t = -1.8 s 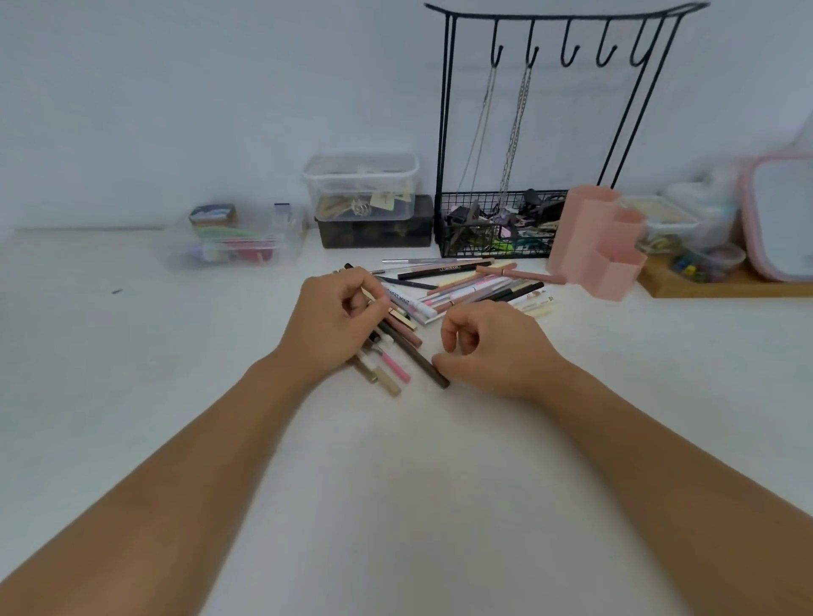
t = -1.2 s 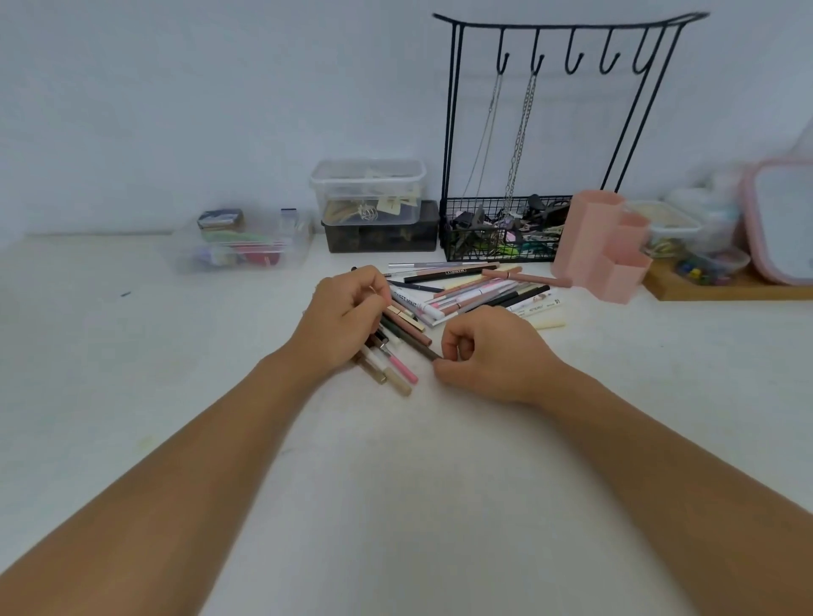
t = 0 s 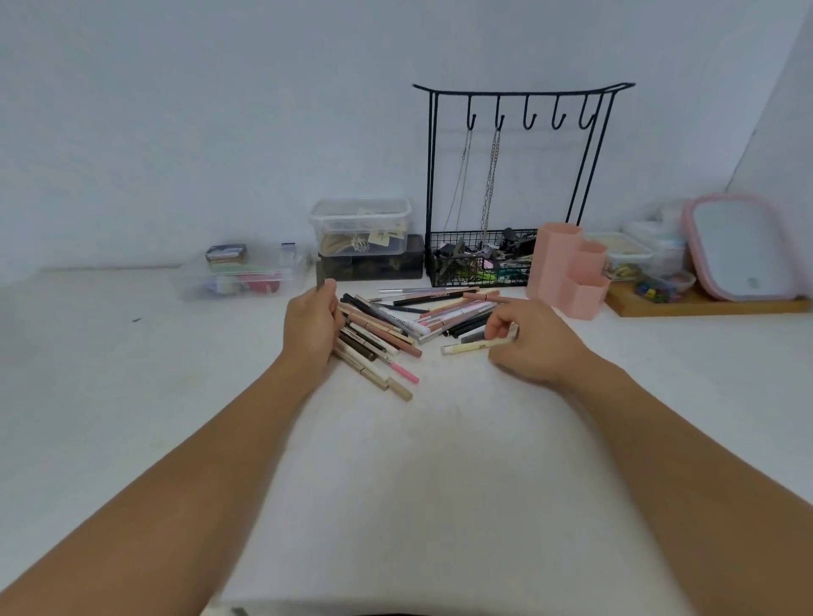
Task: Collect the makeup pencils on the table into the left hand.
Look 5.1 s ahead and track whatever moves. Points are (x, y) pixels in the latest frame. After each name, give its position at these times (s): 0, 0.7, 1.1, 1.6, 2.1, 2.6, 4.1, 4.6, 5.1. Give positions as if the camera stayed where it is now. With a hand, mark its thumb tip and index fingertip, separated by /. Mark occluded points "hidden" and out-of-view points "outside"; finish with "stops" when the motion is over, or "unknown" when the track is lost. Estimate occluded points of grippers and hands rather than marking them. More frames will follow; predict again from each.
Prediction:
bunch of makeup pencils: hidden hidden (376, 306) (312, 289) (342, 292) (357, 289) (387, 296) (407, 308) (361, 287)
dark brown makeup pencil: (320, 282) (345, 280) (370, 282) (308, 284) (340, 288) (352, 280) (376, 287) (392, 300) (350, 279)
cream makeup pencil: (478, 345) (425, 302) (382, 322) (315, 282) (349, 287) (361, 280) (386, 283) (403, 305) hidden
beige makeup pencil: (362, 370) (362, 370) (362, 370) (362, 370) (380, 347) (421, 299) (401, 258) (402, 257) (367, 252)
white makeup pencil with gray cap: (473, 338) (473, 338) (473, 338) (473, 338) (473, 338) hidden (453, 294) (431, 305) hidden
left hand: (330, 285)/(331, 312) (360, 278)/(355, 307) (401, 290)/(404, 314) (323, 292)/(328, 308) (350, 295)/(359, 313) (382, 274)/(382, 300) (406, 279)/(423, 301) (413, 277)/(447, 298) (391, 271)/(384, 309)
right hand: (496, 352)/(489, 344) (425, 300)/(417, 310) (387, 322)/(380, 318) (376, 361)/(386, 359) (408, 363)/(427, 364) (426, 302)/(424, 331) (438, 292)/(432, 288) (420, 301)/(426, 302) (507, 318)/(484, 306)

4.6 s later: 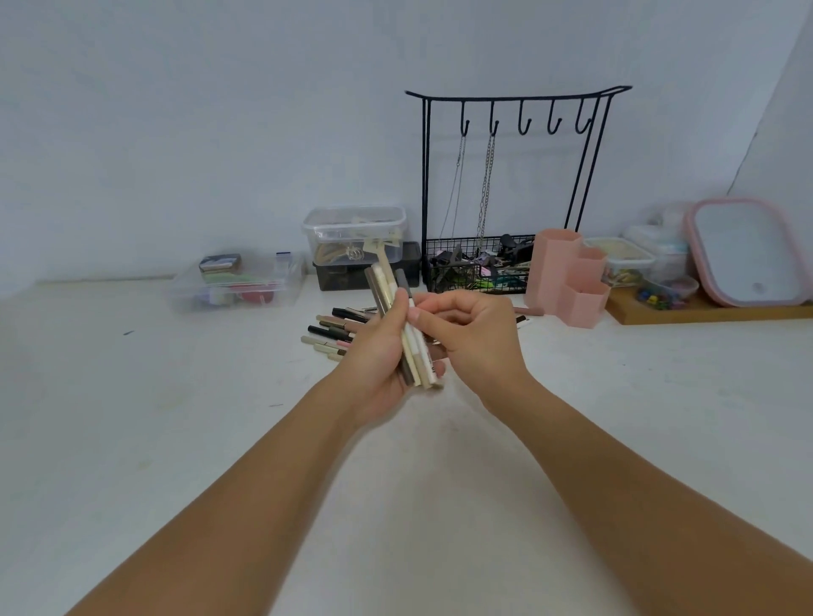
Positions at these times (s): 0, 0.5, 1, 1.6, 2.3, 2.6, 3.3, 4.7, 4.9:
bunch of makeup pencils: (400, 320) (353, 299) (366, 294) (379, 308) (412, 308) (408, 305) (372, 293) (388, 297) (376, 296)
dark brown makeup pencil: (385, 312) (340, 291) (352, 286) (365, 297) (400, 306) (396, 303) (360, 289) (373, 290) (360, 291)
beige makeup pencil: (387, 272) (348, 267) (358, 250) (362, 255) hidden hidden hidden hidden hidden
white makeup pencil: hidden (477, 344) (484, 344) (480, 299) (426, 292) (423, 291) (383, 272) (397, 277) (380, 279)
black makeup pencil: hidden (473, 340) (473, 340) (473, 340) hidden hidden (475, 349) (404, 276) (388, 275)
left hand: (405, 288)/(441, 309) (383, 282)/(376, 321) (396, 269)/(383, 321) (414, 277)/(401, 331) (473, 347)/(443, 344) (451, 330)/(436, 347) (414, 294)/(390, 335) (433, 300)/(406, 337) (422, 298)/(394, 336)
right hand: (413, 313)/(418, 314) (504, 329)/(480, 316) (495, 342)/(487, 331) (481, 296)/(476, 298) (426, 301)/(424, 300) (422, 314)/(423, 312) (483, 346)/(476, 340) (485, 320)/(470, 311) (495, 345)/(480, 332)

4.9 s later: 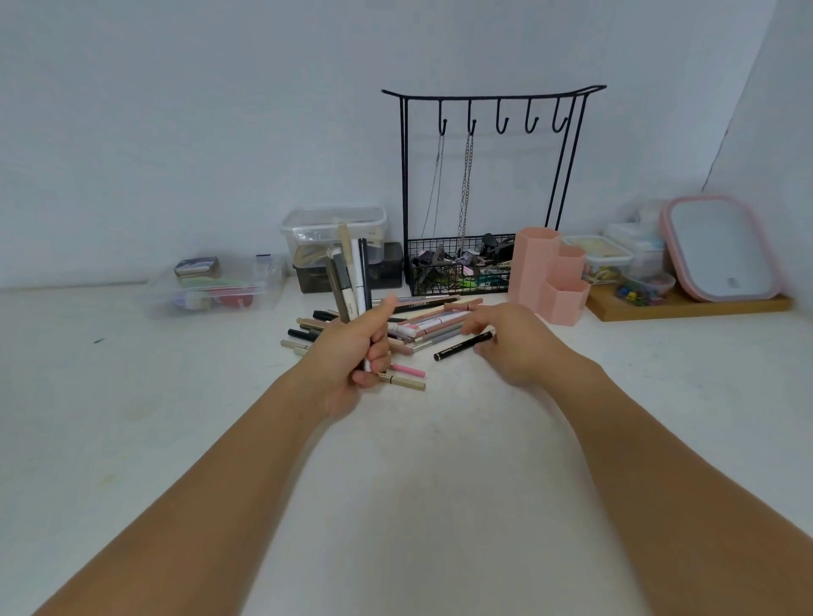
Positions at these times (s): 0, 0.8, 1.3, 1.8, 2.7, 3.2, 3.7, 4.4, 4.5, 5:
bunch of makeup pencils: (354, 297) (352, 302) (392, 326) (283, 290) (334, 290) (352, 292) (354, 296) (369, 302) (370, 304) (383, 316)
dark brown makeup pencil: (338, 292) (335, 294) (379, 312) hidden hidden hidden hidden hidden hidden hidden
black makeup pencil with silver cap: (464, 345) (420, 305) (403, 337) hidden hidden hidden hidden hidden hidden (402, 315)
rose pink makeup pencil: hidden hidden hidden (366, 340) (353, 277) (361, 281) (368, 285) (384, 286) (387, 289) hidden
rose pink makeup pencil: hidden hidden hidden (494, 308) (494, 308) (494, 308) (467, 306) (480, 264) (468, 280) (419, 308)
left hand: (402, 298)/(374, 337) (382, 274)/(406, 323) (442, 352)/(431, 356) (329, 290)/(312, 316) (381, 278)/(392, 311) (400, 308)/(403, 322) (404, 317)/(376, 343) (415, 309)/(392, 344) (415, 314)/(405, 346) (427, 313)/(430, 343)
right hand: (477, 344)/(462, 332) (449, 312)/(436, 309) (396, 329)/(396, 278) (400, 347)/(405, 338) (384, 320)/(383, 332) (391, 323)/(401, 322) (477, 318)/(478, 297) (486, 274)/(479, 273) (470, 267)/(465, 261) (420, 300)/(416, 298)

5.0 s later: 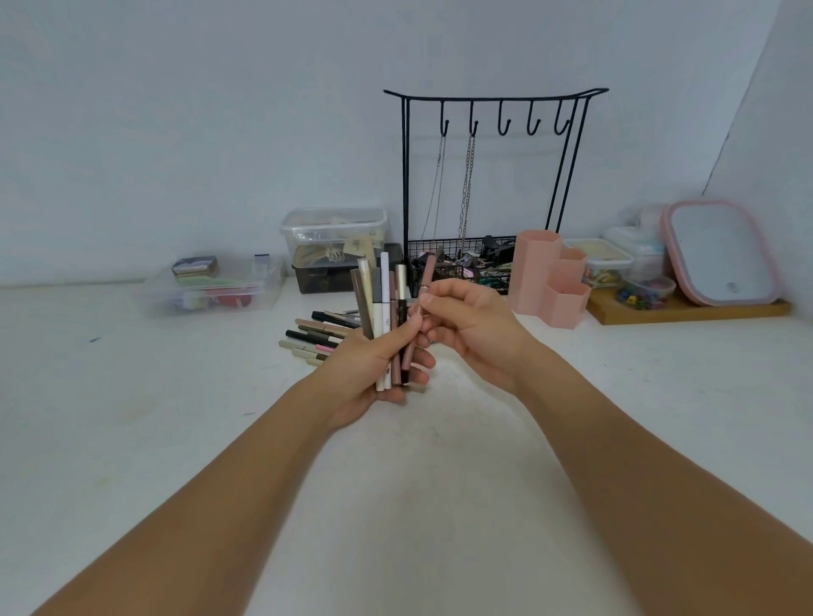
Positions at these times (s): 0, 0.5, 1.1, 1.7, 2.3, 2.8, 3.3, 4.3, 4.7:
bunch of makeup pencils: (382, 318) (357, 295) (353, 298) (361, 293) (355, 295) (358, 296) (365, 297) (360, 296) (352, 298)
rose pink makeup pencil: (419, 310) (372, 279) (368, 284) (375, 276) hidden hidden hidden hidden hidden
silver makeup pencil: hidden hidden (449, 307) (393, 292) (374, 292) (374, 290) (388, 273) hidden hidden
gray makeup pencil: (444, 337) (444, 337) (444, 337) hidden hidden (447, 346) (419, 292) (378, 291) hidden
left hand: (427, 315)/(430, 345) (402, 300)/(386, 319) (400, 303)/(383, 324) (404, 290)/(408, 323) (396, 300)/(391, 319) (402, 303)/(390, 324) (407, 296)/(400, 325) (410, 304)/(399, 319) (398, 302)/(388, 316)
right hand: (420, 302)/(416, 300) (478, 327)/(472, 320) (481, 318)/(477, 321) (399, 316)/(394, 312) (432, 314)/(426, 296) (471, 335)/(465, 339) (418, 295)/(416, 295) (466, 332)/(456, 311) (474, 327)/(470, 328)

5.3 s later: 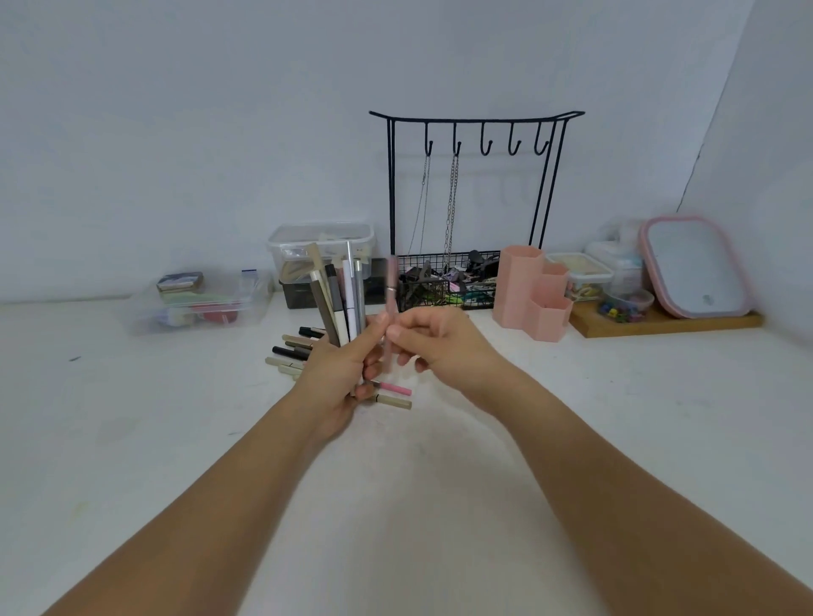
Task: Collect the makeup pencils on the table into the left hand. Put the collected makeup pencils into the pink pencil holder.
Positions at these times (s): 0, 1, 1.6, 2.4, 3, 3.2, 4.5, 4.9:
pink pencil holder: (532, 293) (526, 287) (509, 313) stops
bunch of makeup pencils: (342, 311) (360, 314) (406, 321) (580, 242) (563, 256) (557, 265) (549, 264) (549, 264)
rose pink makeup pencil: (390, 309) (368, 296) hidden hidden hidden hidden hidden hidden
white makeup pencil with clear cap: hidden hidden hidden hidden hidden hidden (383, 340) (364, 337)
left hand: (391, 312)/(397, 330) (415, 343)/(399, 336) (437, 382)/(433, 369) (390, 357)/(406, 338) (399, 357)/(412, 344) (399, 356)/(411, 343) (335, 321)/(342, 318) (328, 311)/(333, 314)
right hand: (392, 332)/(386, 338) (527, 328)/(530, 324) (359, 335)/(380, 326) (540, 234)/(547, 240) (537, 264)/(541, 268) (531, 284)/(533, 285) (432, 333)/(428, 321) (390, 339)/(398, 342)

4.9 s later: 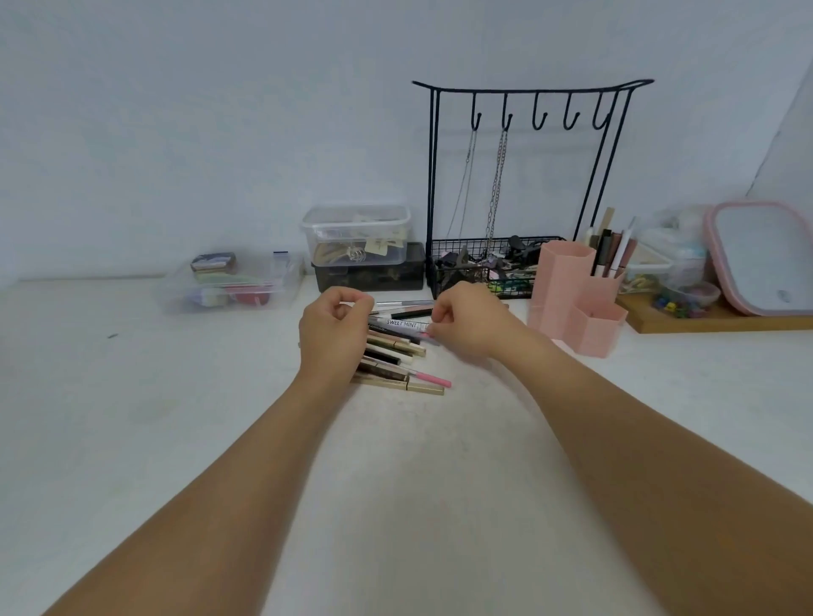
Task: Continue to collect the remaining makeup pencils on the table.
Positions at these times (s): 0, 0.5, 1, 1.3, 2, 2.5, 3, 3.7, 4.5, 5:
white makeup pencil with clear cap: (401, 324) (407, 279) (336, 301) (333, 290) (369, 288) (380, 291) hidden hidden hidden hidden
pale lilac makeup pencil: (484, 325) (484, 325) (465, 328) (455, 330) (415, 292) (390, 274) (297, 283) (332, 284) (286, 280) (280, 283)
tan makeup pencil: hidden hidden hidden hidden hidden hidden (364, 334) (373, 289) (298, 268) (288, 275)
gold makeup pencil: (399, 385) (399, 385) (399, 385) (399, 385) (399, 385) (399, 385) (399, 385) (399, 385) (384, 386) (384, 378)
left hand: (364, 295)/(369, 298) (346, 285)/(338, 282) (335, 268)/(352, 285) (333, 288)/(355, 293) (376, 278)/(395, 293) (392, 301)/(398, 309) (323, 299)/(330, 308) (353, 297)/(355, 319) (322, 282)/(323, 310) (327, 299)/(314, 319)
right hand: (427, 327)/(435, 330) (443, 268)/(441, 274) (409, 313)/(405, 312) (480, 333)/(471, 326) (413, 280)/(404, 279) (386, 284)/(385, 285) (392, 336)/(397, 340) (392, 312)/(391, 321) (374, 388)/(387, 377) (386, 373)/(405, 372)

